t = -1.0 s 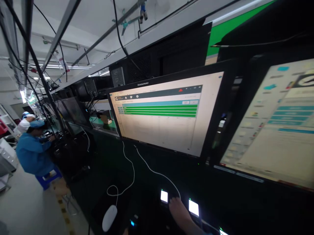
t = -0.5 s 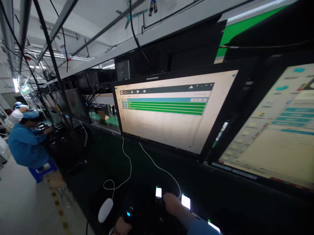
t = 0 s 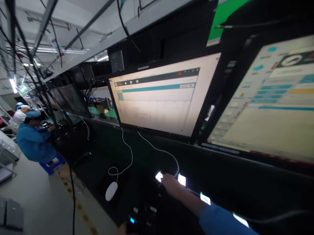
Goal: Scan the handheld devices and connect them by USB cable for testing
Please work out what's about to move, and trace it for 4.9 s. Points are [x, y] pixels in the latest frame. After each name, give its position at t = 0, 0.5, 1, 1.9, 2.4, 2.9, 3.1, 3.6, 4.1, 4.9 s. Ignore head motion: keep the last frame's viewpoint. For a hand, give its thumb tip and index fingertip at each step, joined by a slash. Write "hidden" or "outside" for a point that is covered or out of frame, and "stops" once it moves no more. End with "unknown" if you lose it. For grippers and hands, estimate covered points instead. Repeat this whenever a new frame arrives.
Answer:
black barcode scanner with blue light: hidden [155, 223] [159, 221] [134, 208] [136, 202] [135, 195] [140, 198] [163, 227] [161, 224] [158, 221]
white USB cable: [162, 151] [164, 165] [165, 168] [151, 179] [154, 176] [157, 175] [158, 174] [160, 175] [163, 176] [159, 174]
right hand: [166, 182]/[162, 182] [184, 214]/[175, 209] [186, 224]/[178, 218] outside outside outside/[177, 233] outside/[181, 229] [187, 233]/[180, 226] outside/[182, 229] [186, 230]/[179, 226]

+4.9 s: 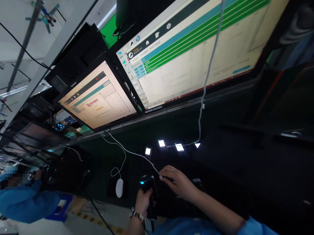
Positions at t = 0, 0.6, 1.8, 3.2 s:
black barcode scanner with blue light: [145, 185] [143, 184] [128, 185] [128, 185]
left hand: [152, 187]/[150, 189] [150, 187]/[148, 191] [146, 186]/[153, 187] [147, 184]/[150, 183]
right hand: [161, 177]/[158, 178] [161, 176]/[158, 177] [160, 180]/[156, 179] [162, 186]/[154, 179]

